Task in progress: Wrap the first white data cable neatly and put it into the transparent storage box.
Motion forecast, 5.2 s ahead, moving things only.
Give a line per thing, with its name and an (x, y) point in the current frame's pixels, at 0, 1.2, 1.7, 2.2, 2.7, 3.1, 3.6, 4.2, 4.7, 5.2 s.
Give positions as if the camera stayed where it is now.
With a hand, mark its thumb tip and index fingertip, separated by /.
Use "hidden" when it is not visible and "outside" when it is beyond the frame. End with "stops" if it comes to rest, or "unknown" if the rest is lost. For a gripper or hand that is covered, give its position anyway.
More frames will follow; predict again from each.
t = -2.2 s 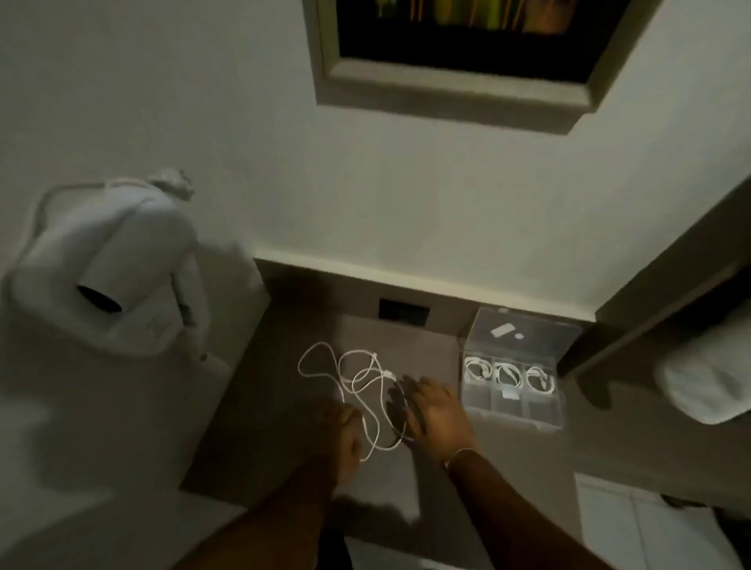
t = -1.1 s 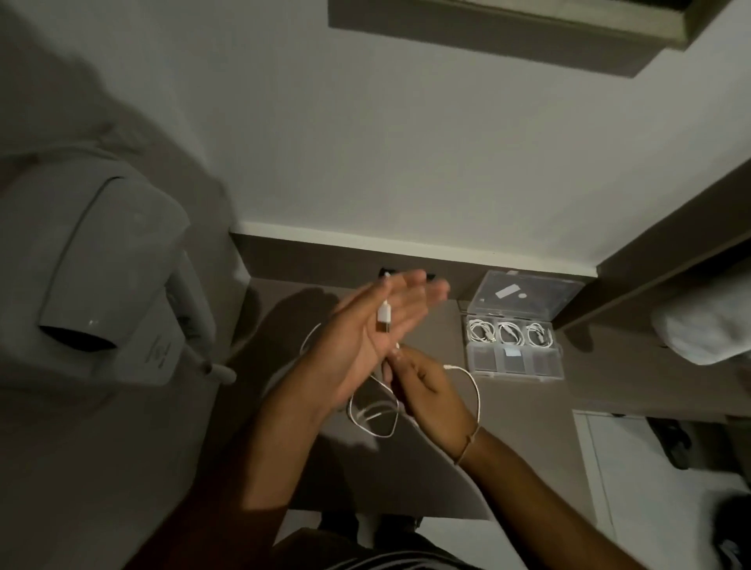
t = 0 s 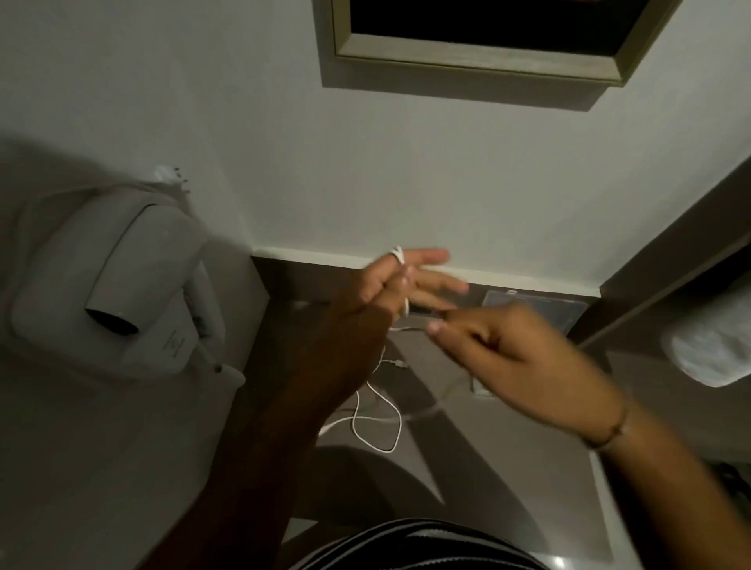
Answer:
white data cable: (404, 294) (440, 247) (466, 277) (436, 285) (406, 260) (440, 280) (511, 338) (502, 366) (492, 374) (488, 377)
left hand: (404, 270)/(440, 263) (446, 224)/(455, 258) (460, 255)/(469, 288) (424, 269)/(398, 298) (390, 237)/(371, 272) (431, 255)/(445, 286) (488, 323)/(498, 331) (491, 361)/(484, 370) (486, 359)/(482, 368) (484, 358)/(480, 361)
right hand: (424, 329)/(461, 370) (442, 244)/(440, 291) (479, 245)/(489, 279) (442, 244)/(449, 280) (440, 283)/(426, 261) (470, 296)/(467, 274) (530, 336)/(535, 318) (511, 366)/(510, 363) (501, 365)/(501, 367) (498, 373)/(502, 374)

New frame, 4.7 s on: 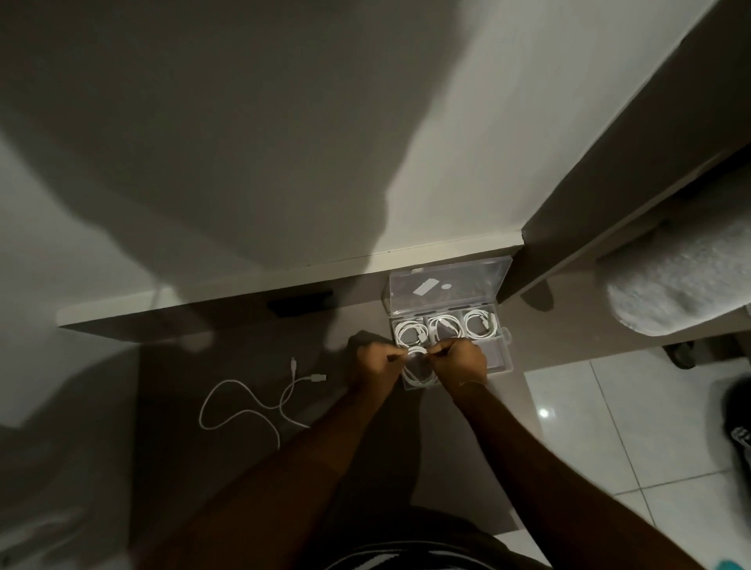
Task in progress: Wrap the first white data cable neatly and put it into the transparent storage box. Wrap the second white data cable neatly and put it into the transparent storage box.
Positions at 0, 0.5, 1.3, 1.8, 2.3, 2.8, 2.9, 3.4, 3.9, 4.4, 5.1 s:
white data cable: (418, 367) (415, 370) (421, 385) (422, 382) (419, 385) stops
white data cable: (261, 407) (261, 407) (261, 407) (261, 407) (261, 407) (261, 407) (261, 407) (280, 417) (264, 421) (289, 397) (252, 386)
left hand: (406, 354)/(407, 362) (405, 352)/(405, 349) (399, 390)/(400, 369) (408, 382)/(404, 379) (410, 376)/(406, 372) (326, 385)/(324, 391) (288, 408)/(285, 412) (281, 491)/(279, 483) (247, 432)/(282, 443) (276, 431)/(299, 442) (209, 380)/(237, 317)
right hand: (427, 352)/(428, 351) (425, 362)/(430, 361) (418, 383)/(424, 376) (413, 389)/(431, 381) (418, 385)/(427, 380) (440, 368)/(439, 358) (426, 368)/(423, 358) (306, 409)/(305, 386) (274, 422)/(278, 421) (244, 380)/(225, 395) (232, 448)/(292, 474)

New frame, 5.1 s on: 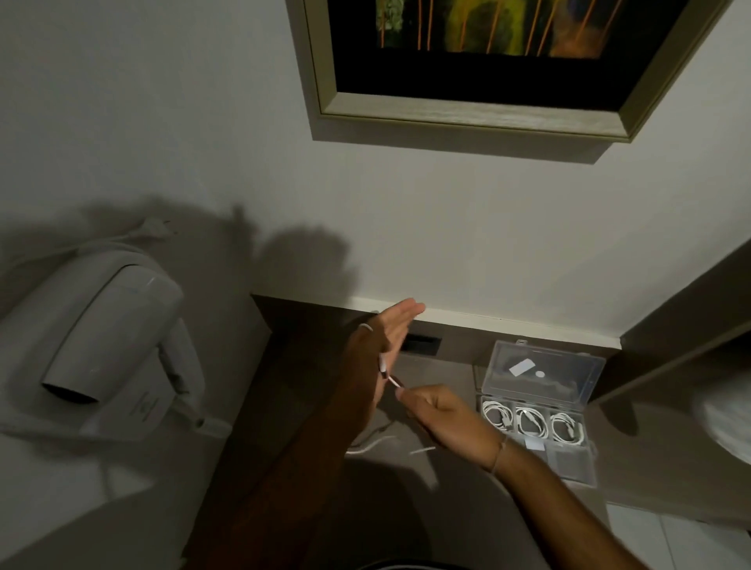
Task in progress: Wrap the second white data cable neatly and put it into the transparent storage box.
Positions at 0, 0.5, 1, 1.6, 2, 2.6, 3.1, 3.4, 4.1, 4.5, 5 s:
white data cable: (385, 374) (443, 368) (396, 322) (415, 340) (413, 325) (396, 323) (433, 378) (426, 380) (484, 385) (526, 430) (547, 466)
left hand: (398, 338)/(415, 310) (454, 328)/(481, 395) (426, 294)/(442, 266) (468, 314)/(505, 292) (443, 315)/(476, 289) (425, 293)/(444, 254) (463, 315)/(456, 438) (461, 337)/(467, 441) (467, 335)/(480, 381) (509, 415)/(508, 425) (541, 450)/(540, 455)
right hand: (402, 386)/(428, 429) (436, 292)/(484, 322) (422, 373)/(444, 414) (426, 328)/(412, 348) (449, 353)/(492, 394) (421, 370)/(444, 422) (460, 358)/(465, 370) (457, 364)/(438, 347) (503, 364)/(507, 350) (538, 408)/(543, 401) (571, 456)/(569, 448)

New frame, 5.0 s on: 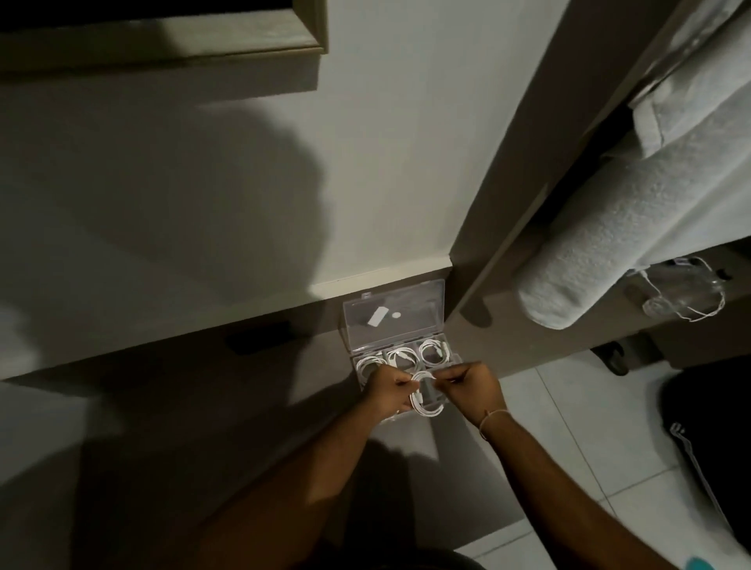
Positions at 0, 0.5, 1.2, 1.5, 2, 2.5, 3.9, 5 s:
white data cable: (427, 394) (419, 395) (413, 396) (415, 395) (415, 382) stops
left hand: (412, 389)/(411, 396) (405, 387)/(400, 385) (415, 412)/(409, 393) (415, 400)/(410, 393) (413, 389)/(407, 393) (403, 392)/(398, 385) (406, 389)/(407, 391) (379, 337)/(373, 291)
right hand: (436, 384)/(432, 378) (423, 383)/(427, 380) (423, 378)/(422, 378) (422, 384)/(425, 381) (426, 399)/(421, 387) (423, 399)/(424, 382) (424, 381)/(420, 375) (445, 355)/(438, 335)

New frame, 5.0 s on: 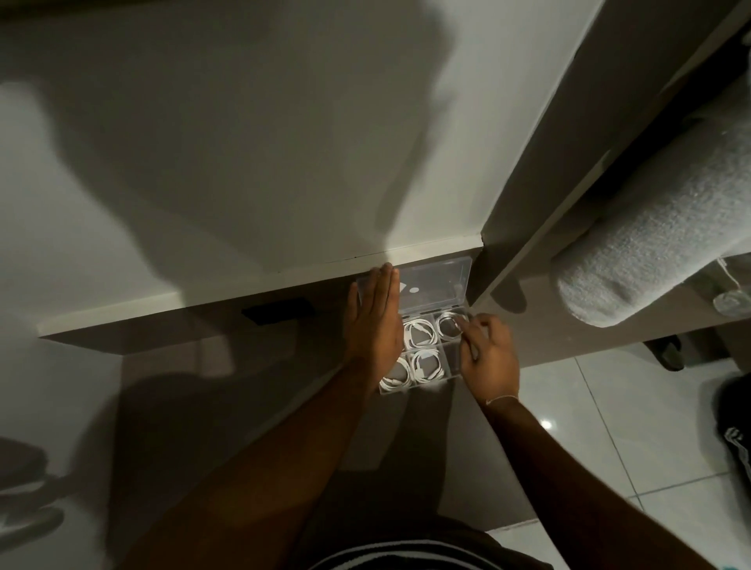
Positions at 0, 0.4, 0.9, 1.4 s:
transparent storage box with hinged lid: (422, 328) (429, 343) (427, 350) (429, 352)
left hand: (396, 319)/(392, 271) (411, 313)/(411, 281) (404, 383)/(412, 356) (405, 380)/(412, 353)
right hand: (467, 343)/(460, 322) (483, 333)/(484, 295) (467, 375)/(452, 346) (452, 381)/(453, 347)

